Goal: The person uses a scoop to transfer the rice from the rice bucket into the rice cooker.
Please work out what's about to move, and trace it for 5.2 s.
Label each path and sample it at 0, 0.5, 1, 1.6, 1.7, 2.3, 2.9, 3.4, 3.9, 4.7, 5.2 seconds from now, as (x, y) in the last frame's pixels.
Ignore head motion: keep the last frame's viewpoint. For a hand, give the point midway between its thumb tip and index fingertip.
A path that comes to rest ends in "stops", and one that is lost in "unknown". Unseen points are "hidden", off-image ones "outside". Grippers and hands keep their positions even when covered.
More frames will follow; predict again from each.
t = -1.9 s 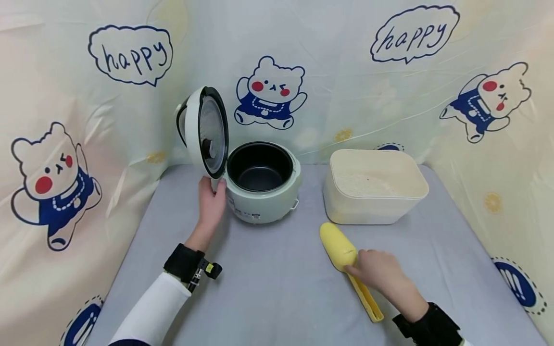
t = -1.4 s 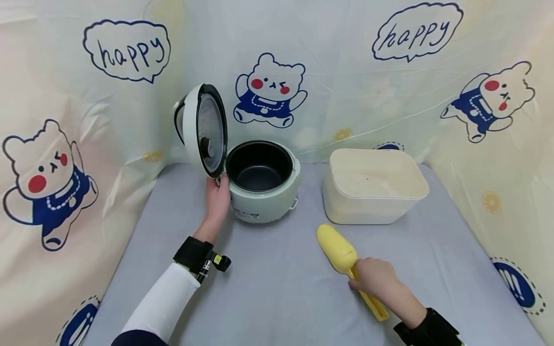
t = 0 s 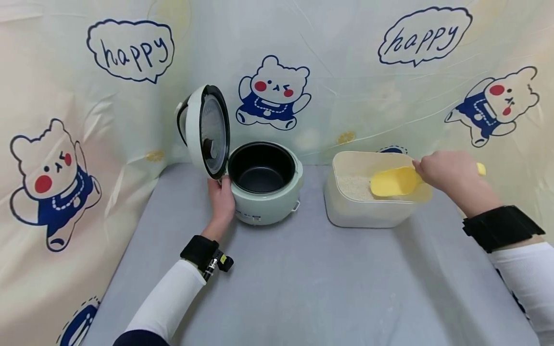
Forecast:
yellow plastic rice scoop: (409, 180) (397, 189) (380, 189) (371, 188) (372, 188) (381, 180) (384, 171) (362, 160) (323, 154) (304, 153) (301, 150)
right hand: (414, 176) (404, 184) (388, 188) (377, 191) (378, 191) (390, 186) (393, 179) (369, 165) (332, 154) (314, 148) (310, 142)

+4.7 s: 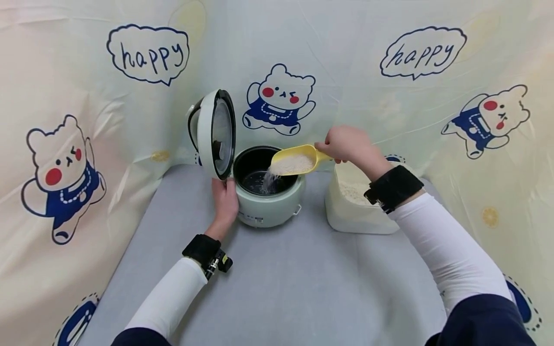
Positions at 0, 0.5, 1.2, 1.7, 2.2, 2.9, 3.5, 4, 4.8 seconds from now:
yellow plastic rice scoop: (308, 158) (305, 154) (302, 150) (297, 151) (297, 154) (345, 165) (391, 178) (405, 187) (398, 196)
right hand: (318, 153) (314, 146) (310, 142) (305, 144) (307, 149) (354, 168) (401, 181) (416, 186) (405, 194)

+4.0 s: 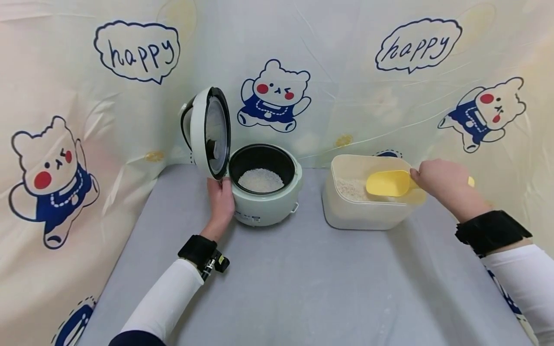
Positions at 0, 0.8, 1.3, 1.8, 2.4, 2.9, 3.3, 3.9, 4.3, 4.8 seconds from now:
yellow plastic rice scoop: (403, 183) (395, 191) (383, 192) (378, 191) (373, 191) (370, 190) (373, 189) (381, 181) (381, 177) (373, 169)
right hand: (413, 181) (402, 189) (392, 192) (384, 193) (376, 192) (375, 193) (377, 191) (387, 186) (388, 182) (376, 173)

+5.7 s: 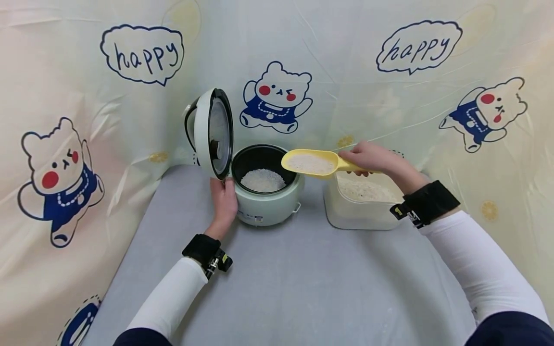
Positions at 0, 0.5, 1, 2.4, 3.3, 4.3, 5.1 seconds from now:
yellow plastic rice scoop: (329, 163) (317, 161) (307, 157) (301, 149) (300, 155) (363, 162) (403, 178)
right hand: (337, 164) (325, 159) (316, 153) (308, 142) (313, 149) (372, 166) (413, 177)

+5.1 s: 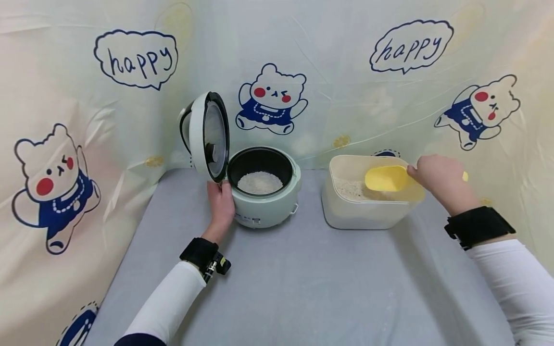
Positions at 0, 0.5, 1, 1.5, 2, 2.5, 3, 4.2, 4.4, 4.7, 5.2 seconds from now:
yellow plastic rice scoop: (400, 177) (397, 184) (391, 188) (378, 190) (376, 190) (370, 190) (367, 189) (381, 177) (380, 176) (372, 170) (341, 163)
right hand: (409, 176) (402, 182) (396, 184) (387, 189) (381, 190) (375, 190) (372, 191) (388, 183) (388, 181) (380, 175) (350, 166)

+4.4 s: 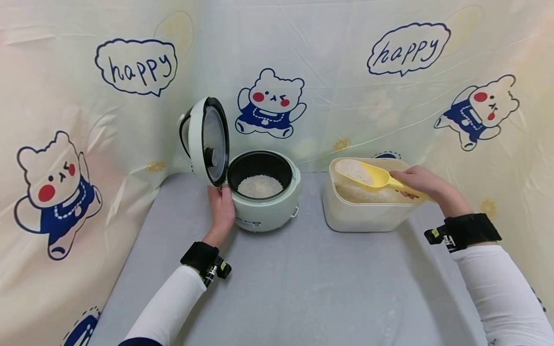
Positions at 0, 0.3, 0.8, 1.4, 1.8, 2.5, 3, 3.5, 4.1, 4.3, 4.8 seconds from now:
yellow plastic rice scoop: (380, 178) (372, 172) (341, 166) (315, 163) (308, 161) (298, 159) (296, 158) (293, 158) (299, 162) (302, 164) (327, 163)
right hand: (388, 183) (379, 178) (349, 168) (321, 161) (315, 159) (306, 154) (303, 149) (301, 149) (309, 158) (311, 163) (336, 166)

